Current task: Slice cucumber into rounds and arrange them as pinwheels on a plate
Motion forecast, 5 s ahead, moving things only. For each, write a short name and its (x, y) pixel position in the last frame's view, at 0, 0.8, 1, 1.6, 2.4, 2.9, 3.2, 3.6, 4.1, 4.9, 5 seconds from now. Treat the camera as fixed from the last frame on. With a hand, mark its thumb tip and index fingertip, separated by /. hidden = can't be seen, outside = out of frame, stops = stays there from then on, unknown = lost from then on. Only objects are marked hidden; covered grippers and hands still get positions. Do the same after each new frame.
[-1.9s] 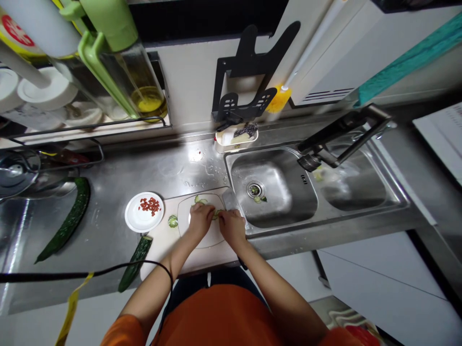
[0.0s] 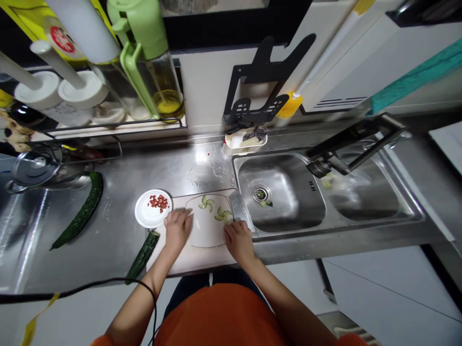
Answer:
thin cucumber slice: (180, 219) (180, 219) (180, 219) (179, 220) (203, 232) (205, 229) (206, 230) (209, 232) stops
left hand: (190, 217)/(191, 211) (177, 223)/(176, 217) (177, 223)/(176, 217) (177, 224)/(178, 224) (201, 230)/(201, 228) (200, 222)/(204, 229) (204, 225)/(205, 226) (208, 226)/(206, 223) (207, 231)/(209, 231) stops
right hand: (227, 230)/(225, 232) (217, 236)/(216, 238) (217, 236)/(216, 238) (215, 235)/(213, 237) (206, 230)/(204, 232) (208, 230)/(207, 233) (210, 231)/(209, 232) (212, 231)/(212, 234) (216, 235)/(212, 237) stops

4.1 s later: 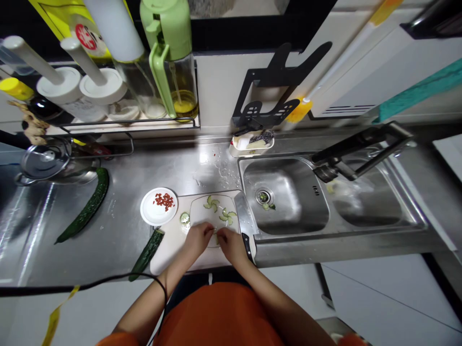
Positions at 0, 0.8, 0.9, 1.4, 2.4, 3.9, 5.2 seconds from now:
thin cucumber slice: (215, 234) (215, 233) (215, 234) (215, 235) (215, 236) (216, 247) (216, 247)
thin cucumber slice: (185, 218) (185, 218) (185, 218) (185, 218) (185, 218) (185, 218) (208, 229)
left hand: (213, 231)/(215, 231) (211, 233)/(214, 230) (212, 233)/(214, 233) (212, 234)/(215, 233) (212, 235)/(215, 232) (183, 223)/(182, 216) (207, 228)/(206, 227)
right hand: (222, 235)/(217, 237) (221, 236)/(218, 240) (221, 237)/(218, 240) (220, 240)/(214, 235) (220, 240)/(216, 237) (220, 241)/(216, 238) (212, 228)/(209, 224)

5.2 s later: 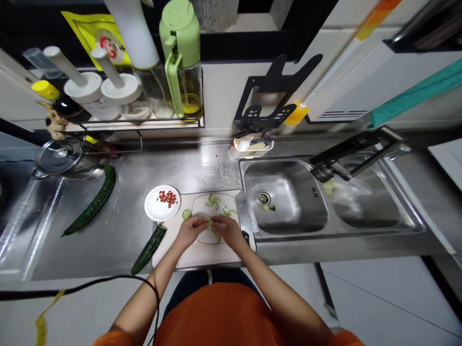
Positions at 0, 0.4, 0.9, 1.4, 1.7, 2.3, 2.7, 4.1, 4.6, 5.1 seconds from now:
thin cucumber slice: (210, 224) (210, 224) (214, 226) (214, 225) (214, 228) (215, 231) (215, 231) (212, 235) stops
left hand: (209, 223)/(208, 223) (208, 219)/(208, 226) (213, 224)/(210, 221) (213, 224)/(211, 221) (209, 231)/(209, 229) (210, 233)/(213, 234) (211, 234)/(214, 235) (192, 222)/(195, 218) (186, 218)/(185, 214) (187, 219)/(187, 217)
right hand: (213, 223)/(211, 220) (215, 223)/(214, 225) (216, 226)/(214, 228) (218, 226)/(215, 228) (220, 227)/(217, 228) (219, 225)/(218, 228) (218, 225)/(218, 228) (220, 228)/(218, 229) (219, 234)/(217, 234) (219, 236)/(218, 236)

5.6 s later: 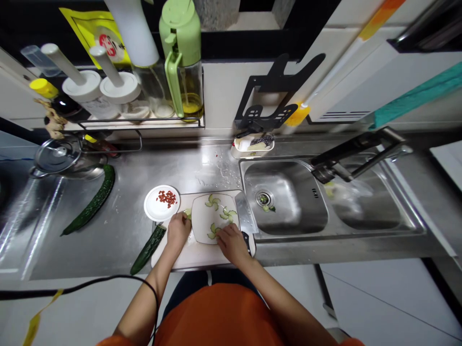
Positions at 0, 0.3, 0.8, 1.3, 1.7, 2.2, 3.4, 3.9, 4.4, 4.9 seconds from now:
thin cucumber slice: (187, 215) (188, 215) (193, 218) (198, 220) stops
left hand: (186, 220)/(187, 218) (186, 220)/(188, 217) (193, 222)/(192, 220) (198, 220)/(198, 222) (201, 219)/(201, 220) (201, 218)/(200, 213) (192, 222)/(194, 218) (196, 227)/(200, 221) (196, 228)/(200, 221) (184, 219)/(181, 214)
right hand: (219, 237)/(218, 238) (219, 237)/(217, 238) (209, 225)/(205, 220) (204, 220)/(202, 222) (204, 221)/(204, 224) (206, 219)/(205, 222) (208, 214)/(207, 216) (208, 224)/(204, 218) (210, 225)/(204, 217) (211, 227)/(207, 222)

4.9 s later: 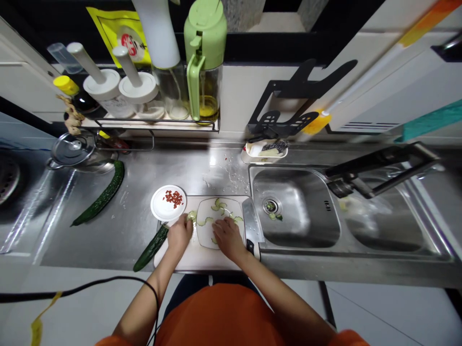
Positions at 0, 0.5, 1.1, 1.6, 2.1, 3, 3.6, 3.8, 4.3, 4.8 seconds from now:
thin cucumber slice: (193, 217) (193, 217) (193, 217) (193, 219) (202, 224) (204, 220) stops
left hand: (189, 220)/(186, 215) (189, 218)/(188, 218) (189, 220)/(191, 219) (191, 219)/(192, 217) (202, 224)/(203, 221) (205, 222)/(204, 217) (202, 219)/(203, 218) stops
right hand: (216, 231)/(212, 226) (216, 237)/(212, 231) (215, 236)/(211, 231) (213, 229)/(208, 226) (206, 223)/(205, 224) (207, 225)/(206, 229) (212, 225)/(209, 225) stops

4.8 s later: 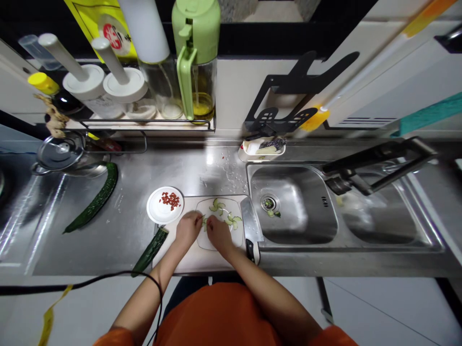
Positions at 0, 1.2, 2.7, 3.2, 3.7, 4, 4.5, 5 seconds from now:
left hand: (200, 219)/(203, 220) (195, 217)/(198, 216) (199, 227)/(200, 224) (203, 226)/(204, 226) (203, 226)/(204, 226) (199, 227)/(199, 226) (169, 215)/(169, 212) (170, 211)/(171, 207)
right hand: (211, 224)/(208, 224) (209, 226)/(207, 228) (213, 230)/(211, 234) (210, 229)/(207, 225) (210, 229)/(205, 224) (212, 228)/(207, 223) (212, 231)/(208, 227) (212, 233)/(207, 230)

